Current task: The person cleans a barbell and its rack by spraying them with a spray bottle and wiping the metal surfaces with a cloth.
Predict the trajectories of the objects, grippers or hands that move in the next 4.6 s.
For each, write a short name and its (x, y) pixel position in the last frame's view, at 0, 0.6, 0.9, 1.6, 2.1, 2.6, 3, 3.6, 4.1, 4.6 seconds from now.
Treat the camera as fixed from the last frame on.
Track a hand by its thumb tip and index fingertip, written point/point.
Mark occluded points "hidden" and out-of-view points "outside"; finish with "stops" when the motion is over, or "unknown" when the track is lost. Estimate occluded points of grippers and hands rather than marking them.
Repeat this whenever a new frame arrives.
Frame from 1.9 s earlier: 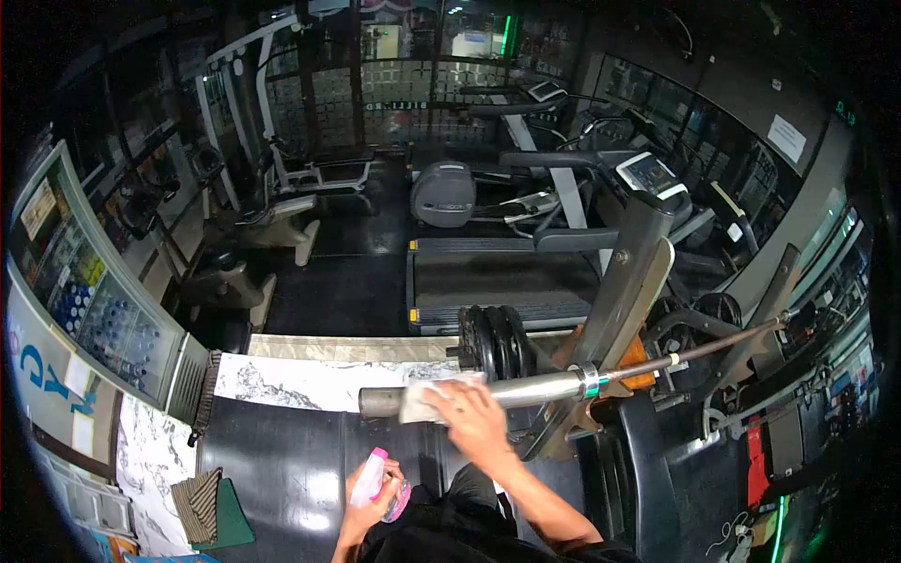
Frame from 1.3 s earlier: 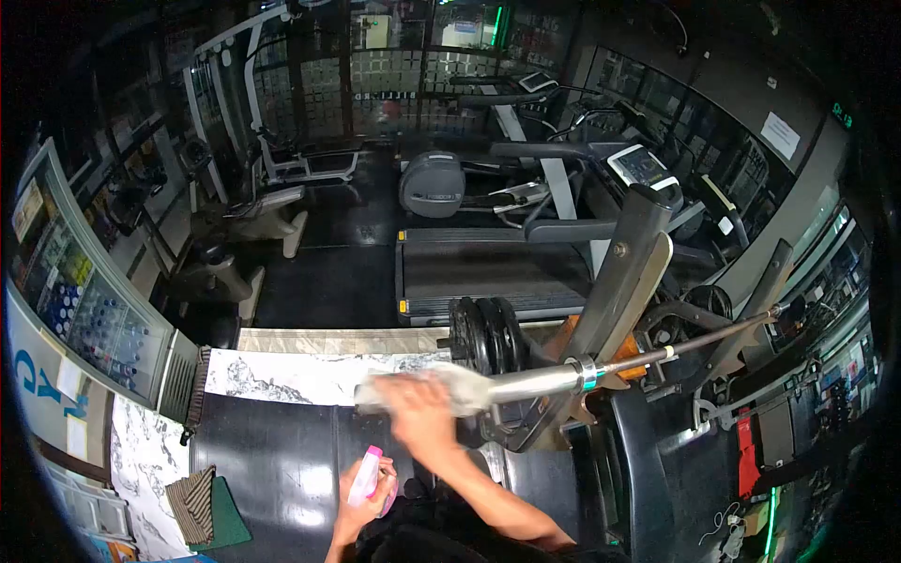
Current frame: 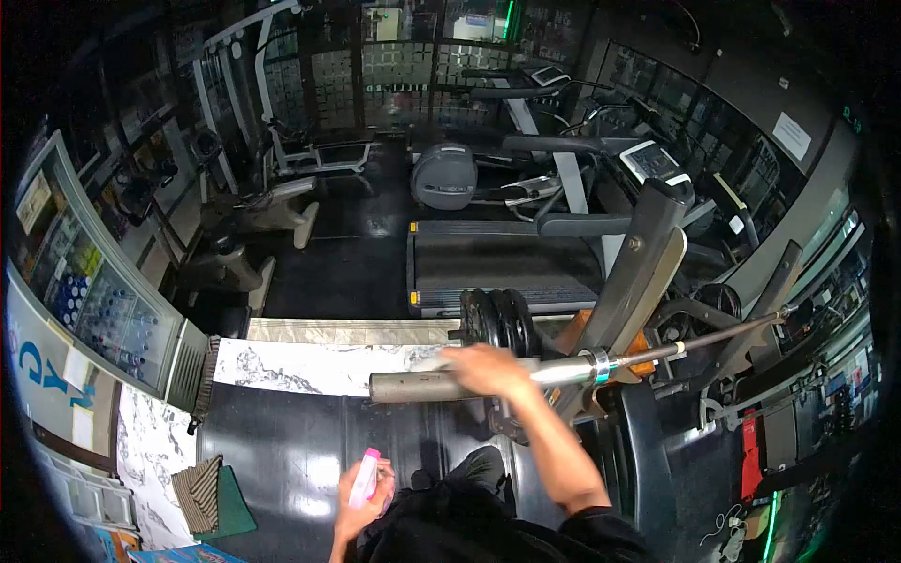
pink and white spray bottle: (369, 486) (363, 484) (370, 483) (379, 497) (384, 501) (371, 507) (375, 497) (360, 500) (361, 509) (382, 501)
off-white cleaning cloth: (476, 367) (386, 381) (407, 395) (525, 379) (552, 387) (456, 406) (514, 417) (439, 417) (372, 437) (472, 423)
left hand: (391, 475)/(386, 463) (385, 473)/(380, 461) (393, 476)/(389, 462) (409, 492)/(407, 479) (412, 493)/(407, 481) (402, 491)/(392, 484) (398, 484)/(391, 473) (383, 487)/(375, 476) (385, 494)/(379, 484) (405, 488)/(400, 478)
right hand: (459, 372)/(441, 350) (379, 385)/(356, 365) (412, 419)/(389, 404) (507, 399)/(498, 371) (551, 403)/(542, 396) (445, 430)/(427, 411) (540, 404)/(524, 394) (436, 420)/(447, 403) (391, 415)/(374, 416) (498, 402)/(475, 398)

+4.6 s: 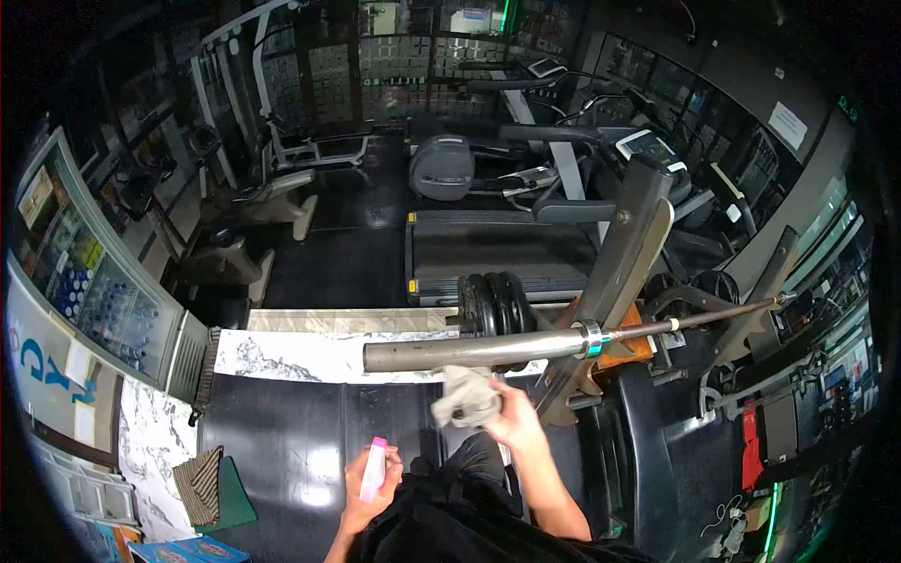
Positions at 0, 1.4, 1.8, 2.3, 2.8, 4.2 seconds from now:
pink and white spray bottle: (374, 474) (410, 468) (435, 457) (490, 448) (512, 455) (540, 473)
off-white cleaning cloth: (466, 398) (546, 385) (576, 335) (558, 333) (530, 406) (562, 328)
left hand: (398, 461)/(393, 450) (437, 459)/(431, 452) (458, 450)/(454, 442) (512, 436)/(509, 427) (529, 438)/(524, 431) (553, 456)/(552, 449)
right hand: (491, 377)/(469, 373) (561, 383)/(559, 369) (582, 337)/(580, 311) (574, 325)/(563, 310) (550, 384)/(539, 378) (573, 330)/(564, 310)

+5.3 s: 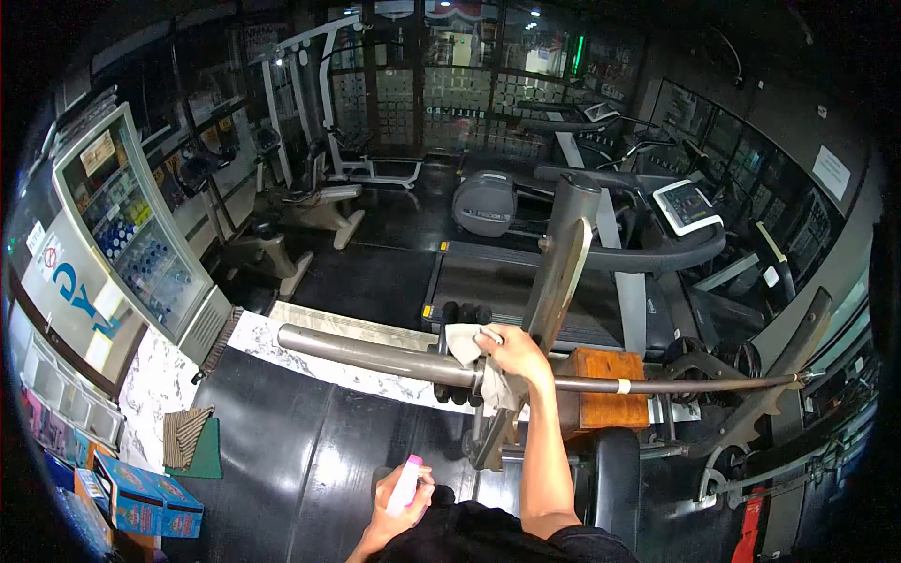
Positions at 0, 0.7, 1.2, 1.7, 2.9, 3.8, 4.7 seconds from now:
pink and white spray bottle: (404, 488) (414, 483) (425, 479) (420, 471) (417, 477) hidden (410, 468)
off-white cleaning cloth: (481, 360) (477, 356) (480, 364) (509, 400) (478, 369) (473, 363) (465, 439)
left hand: (431, 482)/(428, 472) (438, 473)/(438, 464) (451, 472)/(449, 462) (446, 464)/(443, 453) (441, 468)/(439, 457) unknown
right hand: (476, 336)/(478, 334) (485, 347)/(490, 342) (496, 381)/(488, 356) (530, 383)/(526, 366) (484, 344)/(483, 328) (468, 348)/(468, 336) (482, 415)/(469, 412)

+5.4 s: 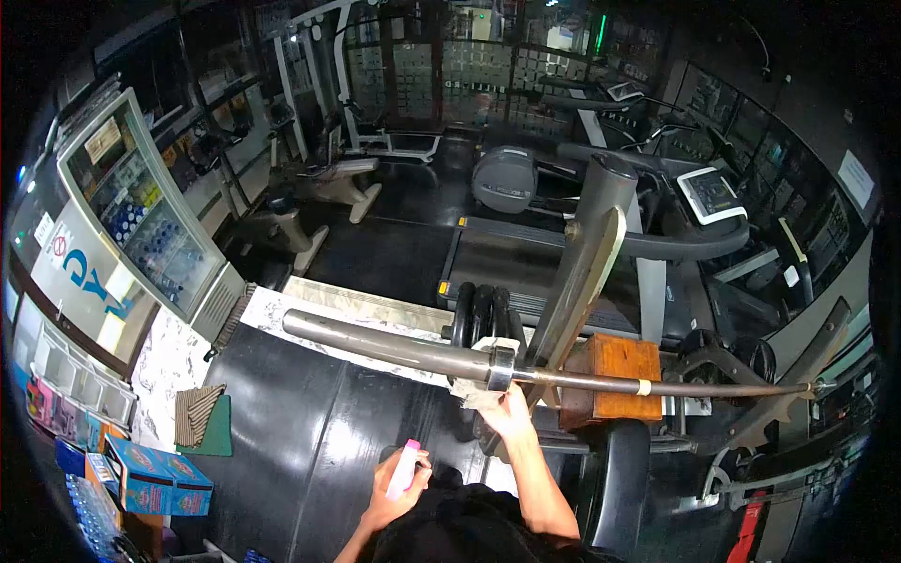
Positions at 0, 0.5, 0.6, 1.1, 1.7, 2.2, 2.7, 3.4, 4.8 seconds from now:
pink and white spray bottle: (404, 473) (404, 465) (403, 464) (402, 464) (410, 469) (411, 466) (418, 460) (408, 459) (405, 412)
off-white cleaning cloth: (487, 377) (492, 430) (494, 437) (486, 346) (492, 359) (483, 388) (488, 350) (488, 408) (490, 360)
left hand: (427, 465)/(425, 457) (430, 457)/(427, 450) (427, 455)/(426, 448) (427, 457)/(425, 448) (435, 461)/(434, 453) (438, 458)/(437, 448) (445, 455)/(445, 444) (433, 452)/(433, 443) (428, 413)/(423, 383)
right hand: (498, 368)/(481, 362) (511, 411)/(491, 407) (512, 421)/(494, 417) (493, 372)/(495, 338) (500, 335)/(502, 327) (505, 408)/(486, 392) (493, 358)/(492, 334) (509, 417)/(496, 395) (494, 390)/(487, 353)

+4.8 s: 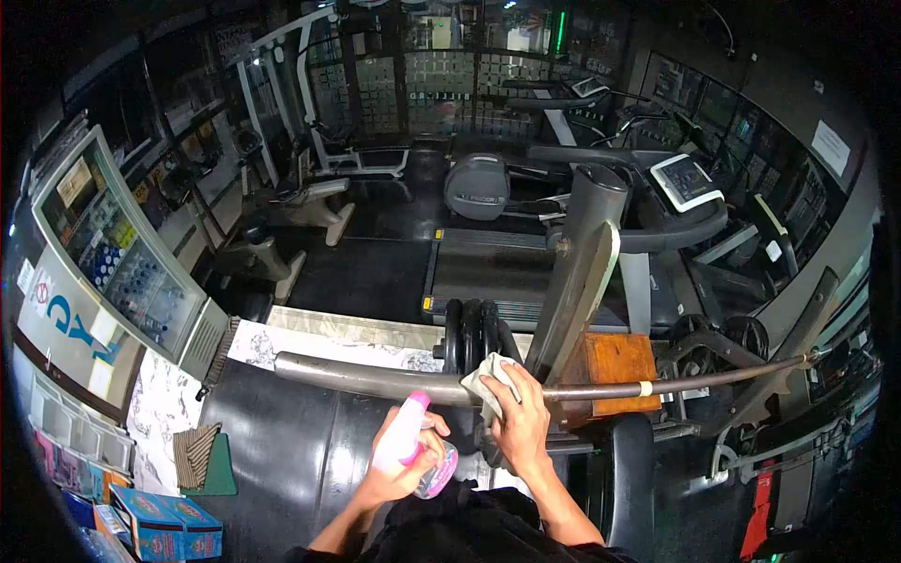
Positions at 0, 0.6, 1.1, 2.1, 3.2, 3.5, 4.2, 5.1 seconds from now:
pink and white spray bottle: (414, 449) (449, 349) (468, 371) (447, 364) (387, 353) (407, 371) (409, 370) (402, 354)
off-white cleaning cloth: (490, 383) (520, 389) (559, 431) (586, 179) (592, 230) (557, 376) (582, 177) (550, 160)
left hand: (437, 447)/(428, 417) (487, 380)/(486, 333) (503, 380)/(500, 369) (479, 383)/(484, 364) (412, 361)/(423, 345) (426, 387)/(448, 343) (432, 384)/(447, 357) (423, 369)/(434, 350)
right hand: (497, 411)/(487, 377) (529, 401)/(532, 373) (578, 434)/(589, 419) (600, 185)/(592, 154) (582, 279)/(584, 245) (539, 394)/(543, 377) (562, 214)/(569, 197) (554, 199)/(547, 168)

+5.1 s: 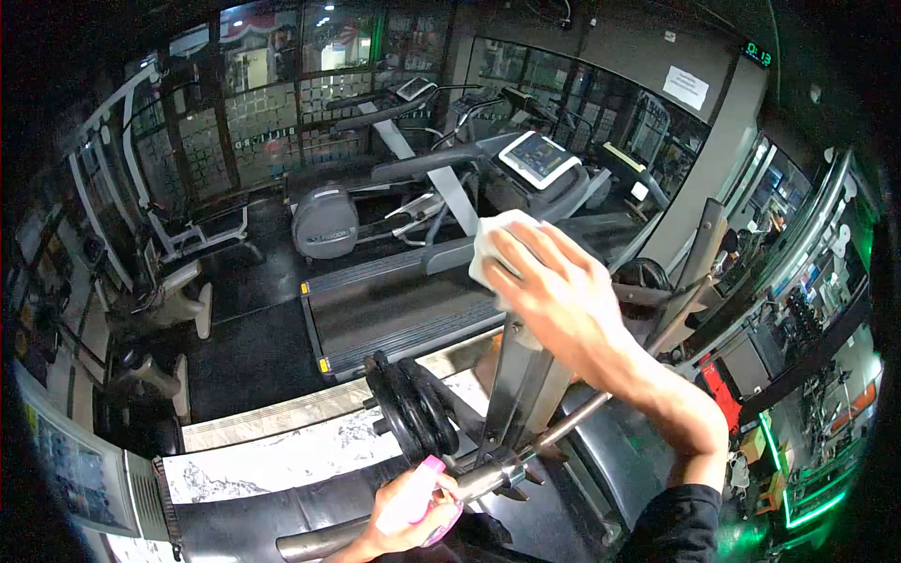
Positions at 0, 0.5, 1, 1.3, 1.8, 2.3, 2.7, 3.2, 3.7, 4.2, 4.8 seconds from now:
pink and white spray bottle: (421, 502) (427, 512) (435, 515) (429, 512) (443, 519) (443, 521) (455, 522) (462, 519) (458, 509) (448, 515) (468, 516)
off-white cleaning cloth: (501, 249) (501, 337) (472, 374) (511, 356) (547, 325) (501, 355) (499, 248) (513, 239) (556, 329) (563, 421) (564, 347)
left hand: (451, 505)/(448, 482) (453, 511)/(450, 490) (463, 514)/(458, 493) (458, 511)/(452, 485) (476, 520)/(478, 497) (472, 521)/(475, 506) (484, 523)/(488, 505) (491, 518)/(495, 487) (484, 509)/(488, 486) (476, 518)/(481, 500) (490, 513)/(490, 490)
right hand: (518, 294)/(501, 261) (478, 356)/(478, 346) (470, 400)/(468, 391) (519, 395)/(512, 371) (540, 377)/(538, 346) (525, 372)/(505, 348) (492, 286)/(493, 266) (524, 235)/(515, 224) (550, 371)/(549, 346) (583, 416)/(577, 394) (564, 375)/(558, 361)

